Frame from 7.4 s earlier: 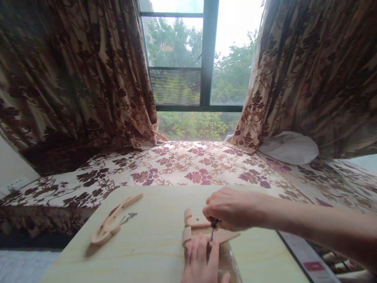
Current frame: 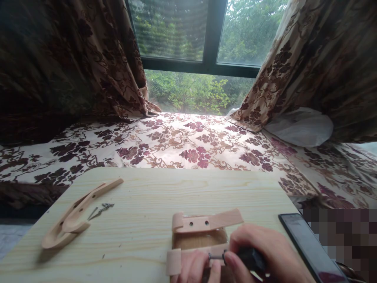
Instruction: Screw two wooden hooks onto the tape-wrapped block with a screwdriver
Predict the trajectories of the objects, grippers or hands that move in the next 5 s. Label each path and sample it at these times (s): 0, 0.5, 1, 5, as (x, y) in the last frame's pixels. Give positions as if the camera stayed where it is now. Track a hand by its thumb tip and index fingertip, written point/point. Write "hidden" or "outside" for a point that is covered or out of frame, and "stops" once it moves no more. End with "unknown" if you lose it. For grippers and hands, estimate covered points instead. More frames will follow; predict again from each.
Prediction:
black-handled screwdriver: (244, 259) (234, 254) (220, 245) (221, 247)
right hand: (227, 250)/(235, 264) (222, 257)/(227, 267) (222, 252)/(220, 252) (221, 271)/(210, 244)

